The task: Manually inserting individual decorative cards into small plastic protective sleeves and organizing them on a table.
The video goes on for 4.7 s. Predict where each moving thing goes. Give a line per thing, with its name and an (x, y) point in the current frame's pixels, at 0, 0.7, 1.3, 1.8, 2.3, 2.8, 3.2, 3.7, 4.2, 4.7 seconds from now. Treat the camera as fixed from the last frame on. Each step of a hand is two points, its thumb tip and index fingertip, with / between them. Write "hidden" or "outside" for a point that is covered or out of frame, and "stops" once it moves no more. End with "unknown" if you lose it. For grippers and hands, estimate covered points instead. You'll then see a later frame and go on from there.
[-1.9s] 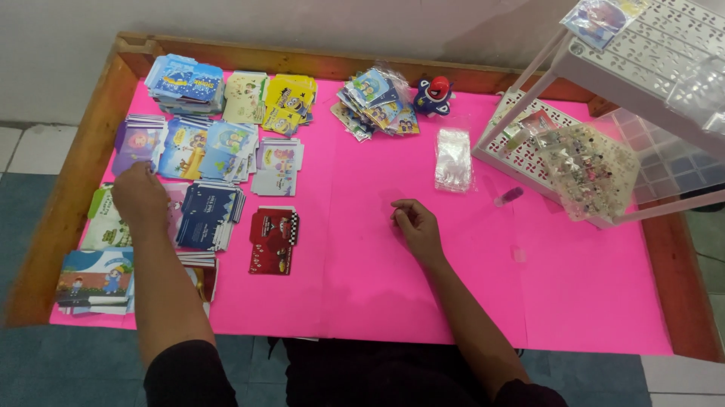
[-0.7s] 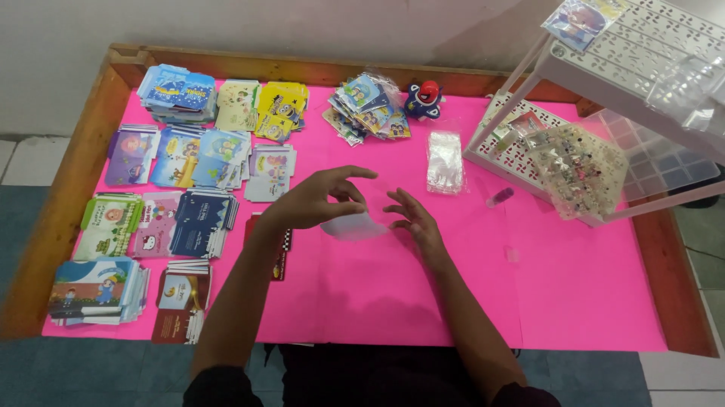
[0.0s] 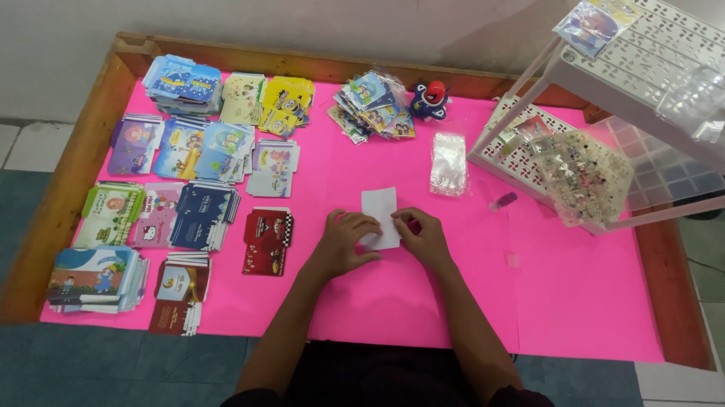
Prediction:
left hand: (384, 258)/(382, 234) (374, 244)/(376, 238) (373, 243)/(376, 237) (364, 242)/(374, 237) (364, 241)/(377, 235) (359, 236)/(367, 236) (371, 241)/(366, 240) (371, 240)/(363, 217) (363, 236)/(359, 209) (366, 234)/(367, 223)
right hand: (396, 224)/(392, 219) (384, 242)/(388, 239) (386, 245)/(387, 234) (401, 244)/(390, 230) (406, 247)/(385, 219) (386, 240)/(388, 237) (382, 242)/(384, 239) (384, 239)/(384, 228) (395, 240)/(388, 229) (379, 238)/(386, 228)

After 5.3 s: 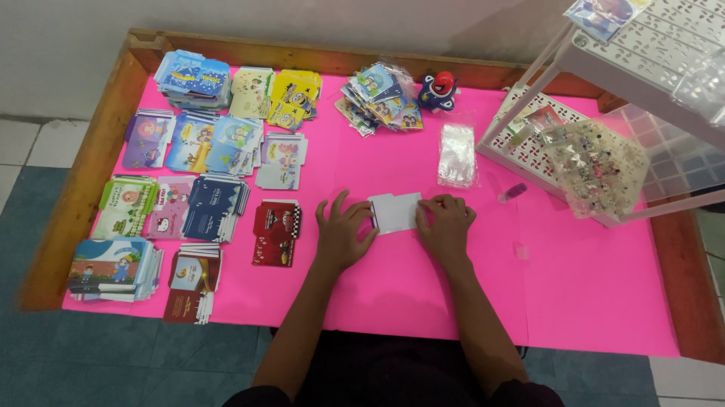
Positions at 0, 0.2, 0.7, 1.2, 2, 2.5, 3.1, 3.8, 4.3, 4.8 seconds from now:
right hand: (417, 209)/(421, 204) (412, 211)/(415, 206) (407, 209)/(408, 193) (411, 211)/(429, 183) (389, 225)/(388, 205) (386, 226)/(383, 207) (383, 228)/(382, 208) (383, 228)/(380, 208) (400, 224)/(394, 198) (402, 225)/(402, 221)

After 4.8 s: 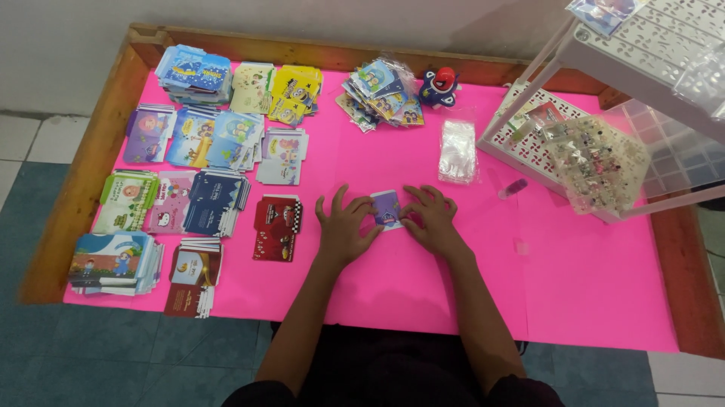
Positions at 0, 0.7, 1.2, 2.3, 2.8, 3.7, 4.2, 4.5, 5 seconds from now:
small purple glue stick: (513, 188) (513, 188) (513, 188) (513, 188) (515, 186) (398, 228) (408, 221) (395, 233) (407, 220)
left hand: (382, 226)/(374, 213) (380, 228)/(374, 212) (381, 228)/(377, 206) (368, 217)/(369, 212) (366, 214)/(365, 212) stops
right hand: (403, 222)/(403, 217) (406, 222)/(398, 197) (402, 223)/(401, 187) (473, 186)/(512, 180) (503, 185)/(517, 181) (390, 232)/(386, 222) (397, 225)/(396, 215) (385, 240)/(380, 230) (397, 224)/(400, 214)

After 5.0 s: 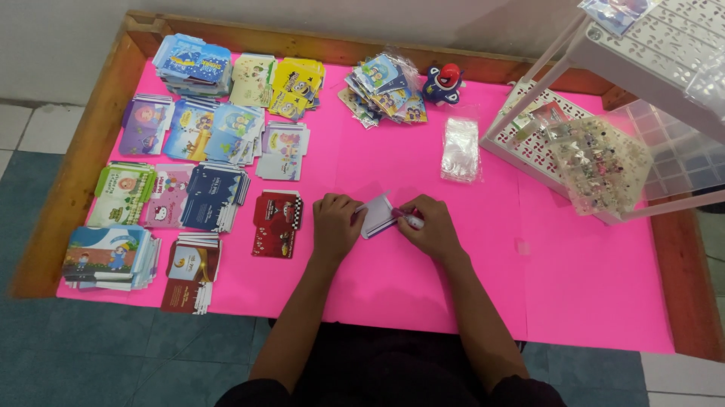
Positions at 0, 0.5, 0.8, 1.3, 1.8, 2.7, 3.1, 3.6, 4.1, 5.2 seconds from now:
small purple glue stick: (409, 218) (400, 205) (470, 183) (520, 187) (513, 189) stops
left hand: (364, 209)/(362, 207) (365, 209)/(363, 206) (381, 222)/(372, 191) (388, 232)/(386, 227) (385, 227)/(386, 223) (370, 222)/(373, 211) (370, 227)/(375, 225) (377, 215)/(377, 220) (376, 216)/(383, 218) (378, 215)/(372, 221)
right hand: (399, 222)/(401, 212) (393, 209)/(394, 192) (471, 185)/(470, 173) (505, 186)/(522, 182) (498, 191)/(521, 177) (390, 229)/(387, 199) (387, 230)/(387, 207) (383, 222)/(385, 201) (391, 211)/(393, 205) (453, 178)/(456, 175)

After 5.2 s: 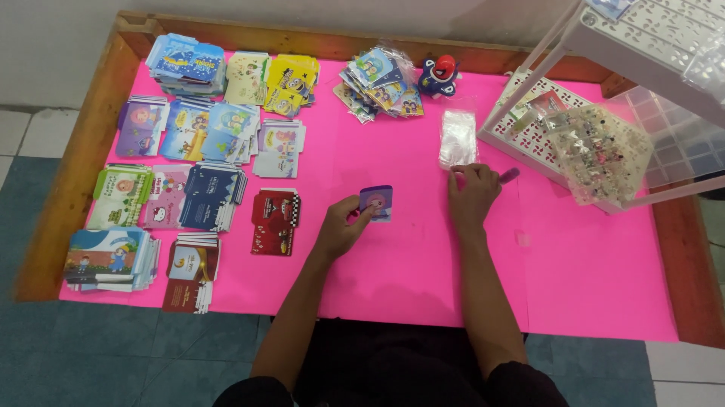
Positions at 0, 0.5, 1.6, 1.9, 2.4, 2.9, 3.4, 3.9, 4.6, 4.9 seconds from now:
purple cartoon envelope card: (376, 203) (377, 206) (391, 210) (385, 232) (378, 240) (380, 222) (399, 202) (399, 197) (384, 228) (387, 241)
clear plastic sleeve: (458, 140) (459, 151) (382, 191) (377, 197) (365, 222) (374, 199) (378, 203) (387, 224) (370, 214) (378, 212)
left hand: (375, 211)/(369, 217) (375, 211)/(372, 218) (368, 206)/(377, 200) (370, 207)/(374, 195) (341, 194)/(377, 205) (365, 206)/(365, 197) (363, 205)/(366, 203) (381, 220)/(381, 214) (340, 191)/(370, 193) (370, 206)/(356, 186)
right hand: (450, 174)/(453, 170) (445, 181)/(445, 179) (400, 210)/(404, 213) (394, 227)/(396, 228) (386, 236)/(387, 233) (389, 220)/(390, 217) (409, 204)/(411, 209) (408, 195)/(408, 202) (395, 222)/(394, 226) (394, 232)/(394, 235)

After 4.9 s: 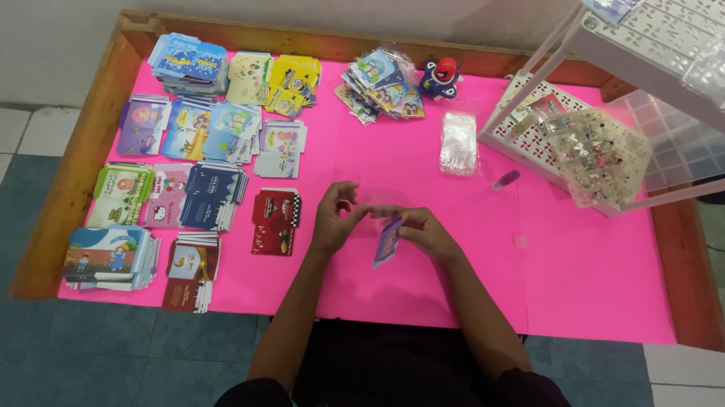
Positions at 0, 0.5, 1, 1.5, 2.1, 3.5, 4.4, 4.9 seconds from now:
purple cartoon envelope card: (387, 242) (390, 228) (409, 195) (407, 191) (402, 192) (383, 220) (379, 217) (410, 138)
clear plastic sleeve: (379, 213) (372, 207) (387, 211) (388, 227) (384, 228) (379, 227) (380, 210) (414, 135)
left hand: (371, 207)/(357, 187) (361, 200)/(360, 193) (371, 205)/(375, 201) (381, 217)/(383, 212) (380, 217)/(381, 211) (380, 215)/(384, 210) (371, 206)/(374, 200) (360, 201)/(372, 199)
right hand: (395, 233)/(395, 236) (399, 221)/(401, 224) (422, 197)/(423, 203) (418, 194)/(420, 203) (414, 198)/(414, 206) (387, 218)/(394, 200) (397, 212)/(400, 188) (423, 149)/(421, 152)

